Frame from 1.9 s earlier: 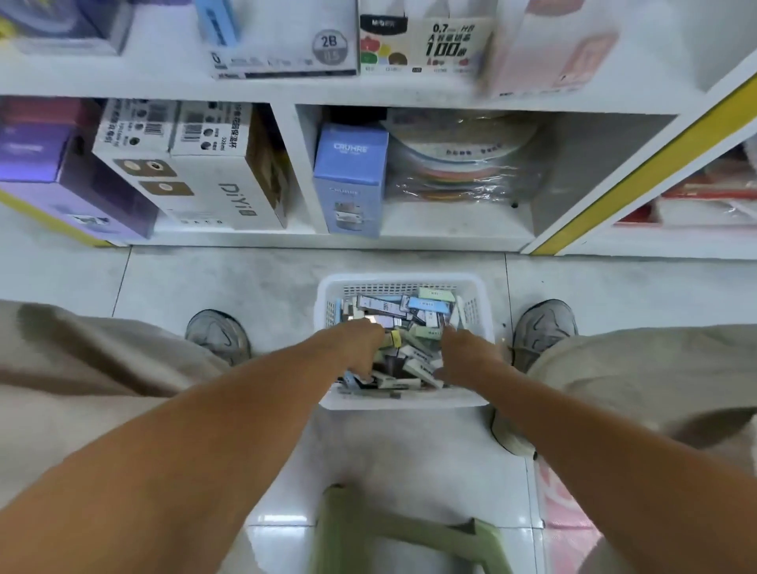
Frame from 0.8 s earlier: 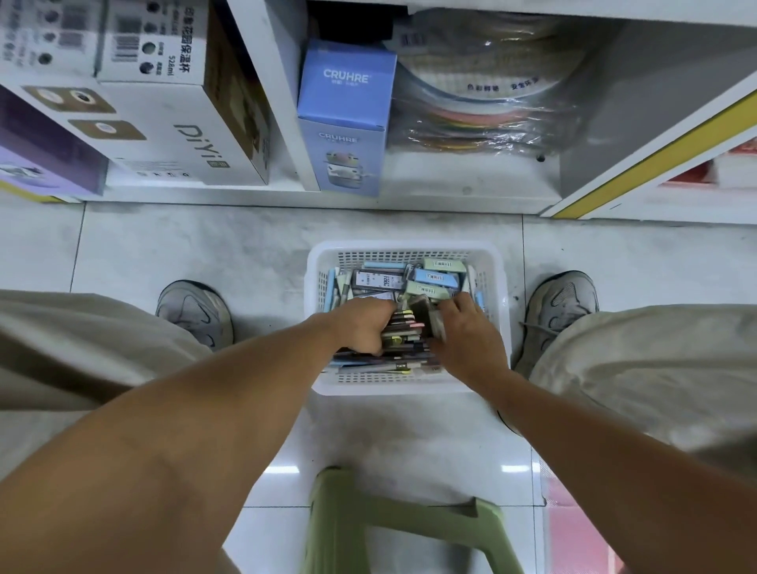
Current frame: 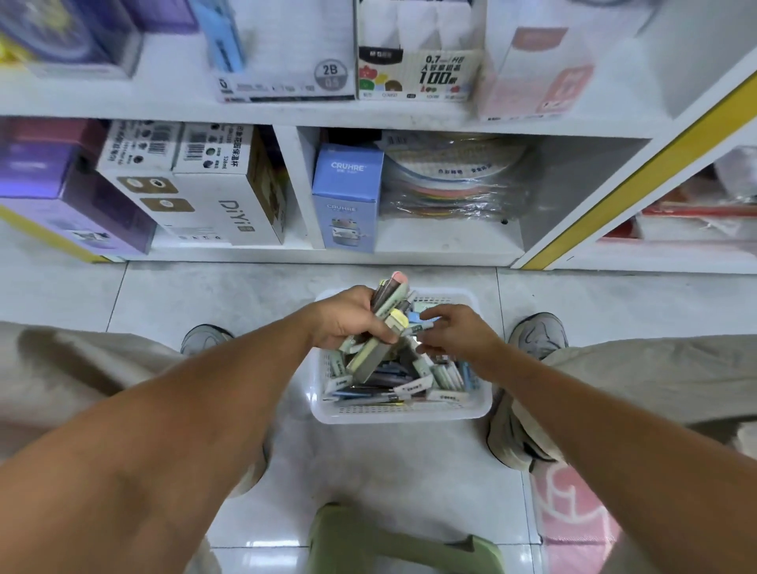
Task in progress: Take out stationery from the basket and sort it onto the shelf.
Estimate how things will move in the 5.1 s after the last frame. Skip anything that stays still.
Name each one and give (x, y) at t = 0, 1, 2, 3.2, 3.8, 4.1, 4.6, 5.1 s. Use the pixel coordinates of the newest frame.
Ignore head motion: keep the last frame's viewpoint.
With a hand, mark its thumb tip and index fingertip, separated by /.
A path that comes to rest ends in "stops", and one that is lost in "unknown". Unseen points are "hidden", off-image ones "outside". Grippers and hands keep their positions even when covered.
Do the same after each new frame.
bunch of green and colour-capped lead cases: (378, 325) (390, 80) outside outside outside outside outside outside
yellow-capped lead case: (381, 341) (406, 125) (453, 1) outside outside outside outside outside
left hand: (392, 346)/(395, 328) (445, 104)/(454, 83) outside outside outside outside outside outside
right hand: (419, 337)/(421, 324) outside outside outside outside outside outside outside

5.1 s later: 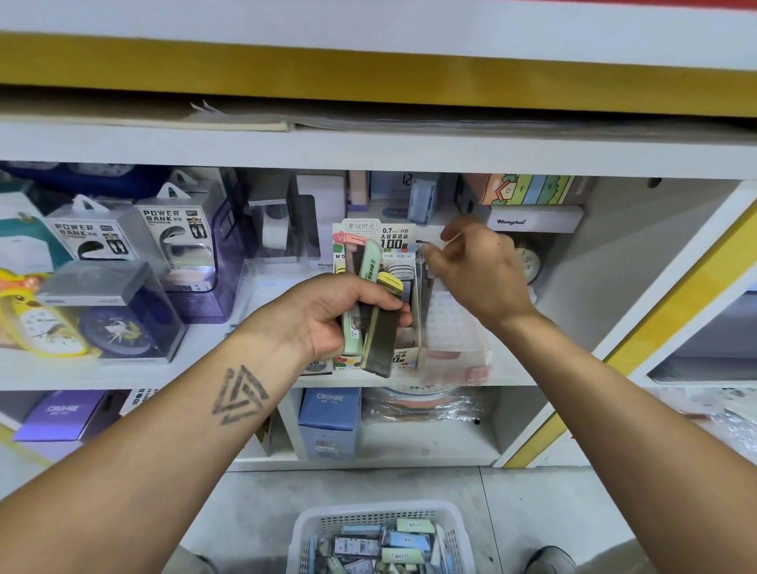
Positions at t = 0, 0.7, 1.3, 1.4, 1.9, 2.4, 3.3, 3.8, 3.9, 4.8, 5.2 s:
bunch of green and colour-capped lead cases: (369, 305) (360, 300) (400, 310) (398, 310) (390, 310) (401, 311) (409, 312) (409, 312) (407, 310) (385, 307) (369, 303)
slim clear lead tube: (426, 275) (423, 253) (437, 254) (439, 254) (442, 274) (434, 272) (433, 275) (429, 279) (430, 277) (430, 276) hidden
yellow-capped lead case: (383, 325) (375, 321) (406, 343) (405, 342) (397, 336) (406, 340) (413, 342) (413, 342) (412, 338) (397, 332) (392, 330)
left hand: (397, 319)/(408, 309) (389, 313)/(400, 304) (426, 336)/(431, 306) (425, 333)/(428, 307) (416, 333)/(408, 311) (426, 326)/(412, 309) (431, 320)/(418, 309) (432, 320)/(420, 305) (433, 319)/(419, 304) (418, 316)/(416, 300) (413, 303)/(419, 293)
right hand: (427, 247)/(442, 242) (444, 249)/(441, 243) (431, 230)/(427, 236) (456, 222)/(447, 228) (453, 229)/(456, 248) (431, 244)/(441, 253) (435, 246)/(438, 257) (429, 261)/(435, 268) (442, 259)/(441, 268) (437, 259)/(433, 258) (399, 282)/(401, 286)

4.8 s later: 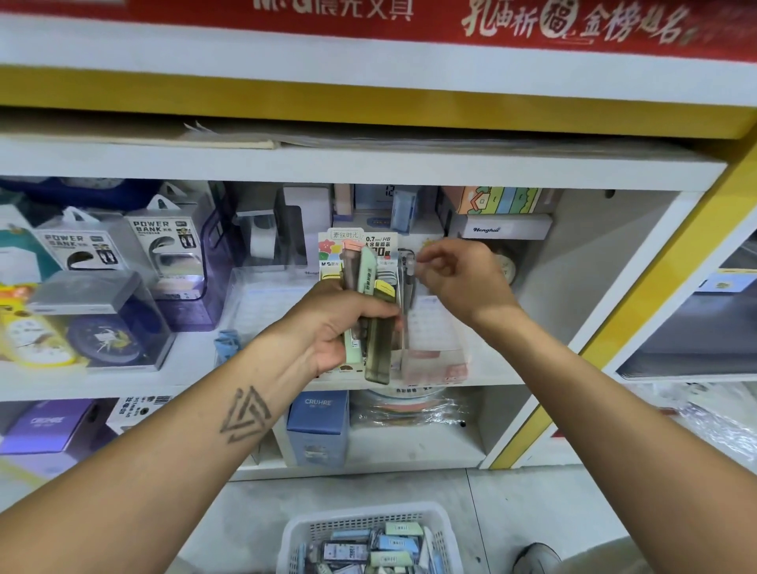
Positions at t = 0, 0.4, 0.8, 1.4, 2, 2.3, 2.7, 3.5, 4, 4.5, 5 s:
bunch of green and colour-capped lead cases: (368, 310) (352, 306) (271, 289) (261, 287) (288, 306) (294, 305) (218, 292) (168, 314) (164, 310) (161, 317) (183, 305)
yellow-capped lead case: (380, 334) (374, 331) (391, 308) (331, 296) hidden hidden hidden hidden hidden hidden hidden
pale green lead case: (367, 272) (356, 268) (271, 256) (258, 252) (299, 282) (323, 284) (293, 298) (215, 309) (251, 321) (245, 346) (247, 353)
pale green lead case: (352, 341) (343, 339) (271, 323) (254, 325) (273, 343) (277, 328) (208, 313) (162, 339) (156, 333) (152, 340) (185, 328)
left hand: (399, 318)/(398, 304) (393, 306)/(400, 296) (311, 293)/(309, 288) (298, 295)/(295, 288) (329, 326)/(324, 315) (324, 282)/(334, 293) (241, 272)/(241, 273) (195, 295)/(205, 297) (187, 289)/(199, 295) (184, 295)/(197, 298) (200, 280)/(211, 285)
right hand: (416, 265)/(413, 264) (381, 286)/(383, 290) (385, 273)/(389, 269) (332, 271)/(328, 265) (300, 270)/(316, 272) (316, 274)/(319, 267) (295, 289)/(304, 284) (223, 327)/(226, 307) (244, 308)/(235, 305) (248, 333)/(244, 325) (218, 318)/(229, 327)

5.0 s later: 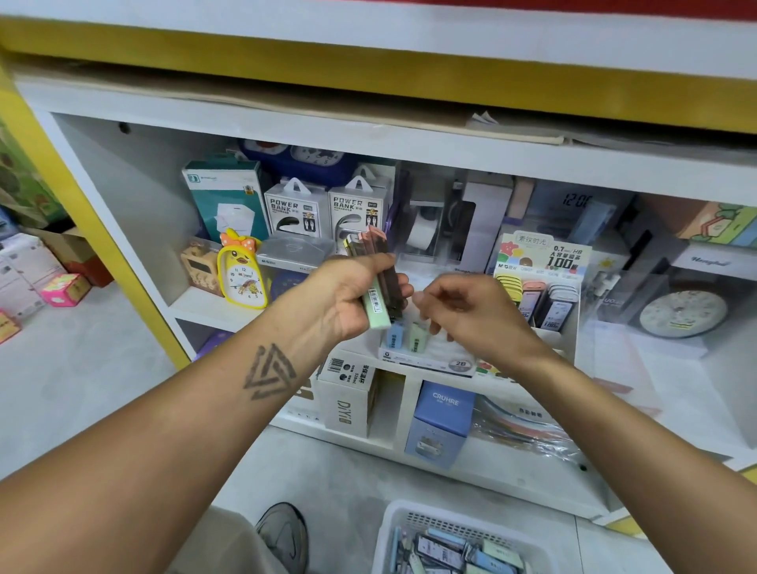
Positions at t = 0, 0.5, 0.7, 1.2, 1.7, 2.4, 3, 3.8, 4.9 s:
bunch of green and colour-capped lead cases: (377, 282) (393, 256) (406, 268) (377, 277) (361, 285) (402, 297) (473, 293) (484, 296) (483, 296)
pale green lead case: (375, 303) (466, 295) (489, 296) (452, 302) (426, 316) hidden hidden hidden hidden
pink-capped lead case: hidden hidden hidden hidden hidden (421, 289) (548, 308) (529, 306) hidden
pink-capped lead case: hidden hidden hidden hidden hidden hidden hidden (495, 297) (547, 296)
left hand: (398, 262)/(404, 268) (410, 240)/(416, 243) (423, 253)/(427, 256) (392, 262)/(399, 267) (380, 273)/(387, 277) (436, 282)/(443, 296) (495, 277)/(499, 286) (500, 293)/(506, 294) (491, 289)/(503, 293)
right hand: (412, 301)/(418, 311) (453, 313)/(458, 313) (473, 309)/(481, 305) (453, 285)/(451, 289) (436, 313)/(429, 304) (447, 273)/(439, 267) (569, 295)/(570, 287) (540, 289)/(536, 283) (566, 274)/(560, 268)

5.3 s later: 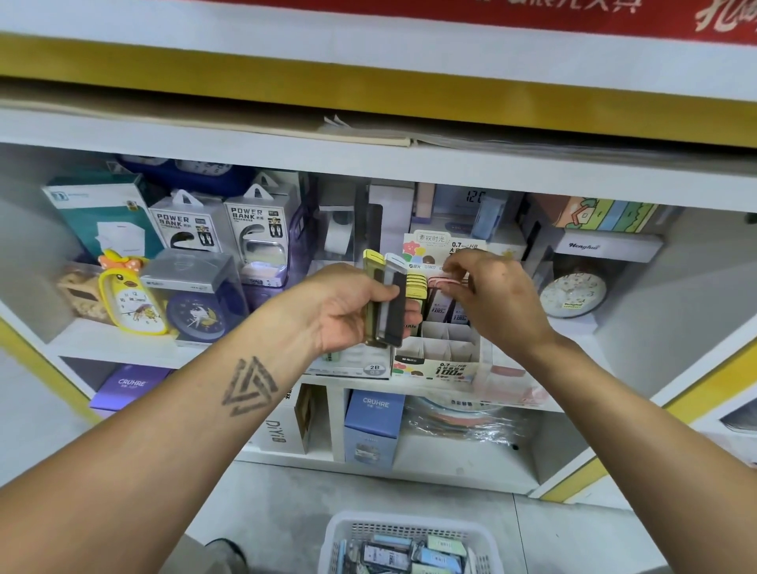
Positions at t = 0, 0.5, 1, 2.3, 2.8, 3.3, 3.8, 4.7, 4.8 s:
bunch of green and colour-capped lead cases: (386, 299) (402, 307) hidden hidden hidden hidden hidden hidden hidden
white-capped lead case: (395, 302) (421, 313) (478, 319) (465, 304) hidden hidden hidden (463, 311) (463, 311)
yellow-capped lead case: (374, 297) (393, 304) (395, 302) (416, 321) (433, 316) (444, 315) (413, 304) (410, 310) (410, 310)
left hand: (397, 297)/(404, 294) (424, 309)/(432, 301) (420, 297)/(427, 299) (422, 318)/(429, 303) (436, 316)/(459, 312) (373, 299)/(396, 278) (388, 341)/(387, 331) (387, 523)/(380, 532) (382, 552)/(375, 554)
right hand: (439, 281)/(444, 274) (437, 276)/(431, 265) (483, 289)/(495, 287) (483, 275)/(468, 266) (463, 297)/(448, 271) (447, 289)/(446, 276) (419, 280)/(423, 271) (458, 547)/(443, 551) outside

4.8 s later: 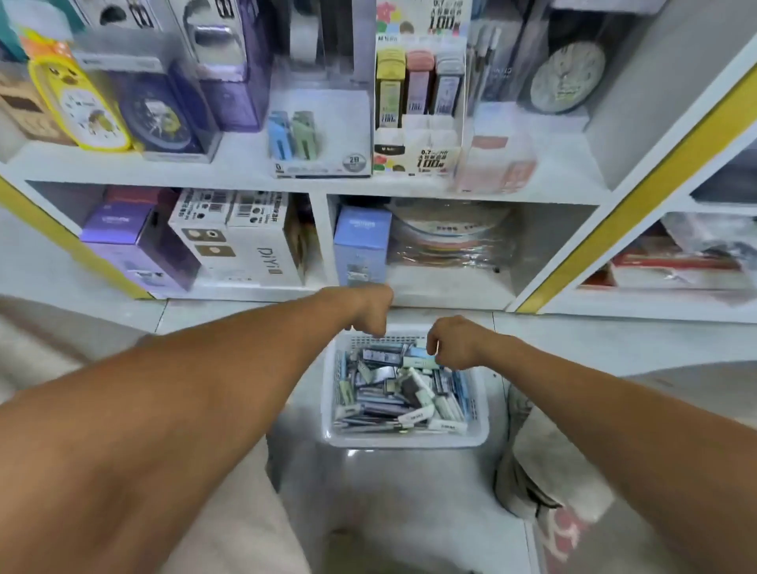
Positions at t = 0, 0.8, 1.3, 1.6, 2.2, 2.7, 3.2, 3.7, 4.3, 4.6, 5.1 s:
bunch of white and pink-capped lead cases: hidden hidden hidden (427, 371) (412, 371) (402, 363) (401, 378) (405, 328) (397, 121) (408, 67) (367, 66)
white-capped lead case: hidden hidden hidden hidden hidden hidden hidden (420, 332) (516, 74) (503, 34) (469, 49)
left hand: (374, 328)/(368, 323) (430, 386)/(408, 383) (405, 374)/(388, 366) (402, 376)/(378, 365) (398, 365)/(394, 369) (414, 356)/(405, 359) (416, 378)/(407, 368) (427, 328)/(428, 313) (435, 80)/(440, 95) (422, 32)/(439, 50) (384, 33)/(391, 50)
right hand: (444, 352)/(438, 352) (438, 377)/(453, 367) (434, 385)/(443, 374) (421, 384)/(444, 372) (418, 394)/(426, 385) (407, 381)/(417, 377) (424, 384)/(426, 378) (423, 307)/(426, 308) (563, 30)/(569, 15) outside (484, 14)/(488, 6)

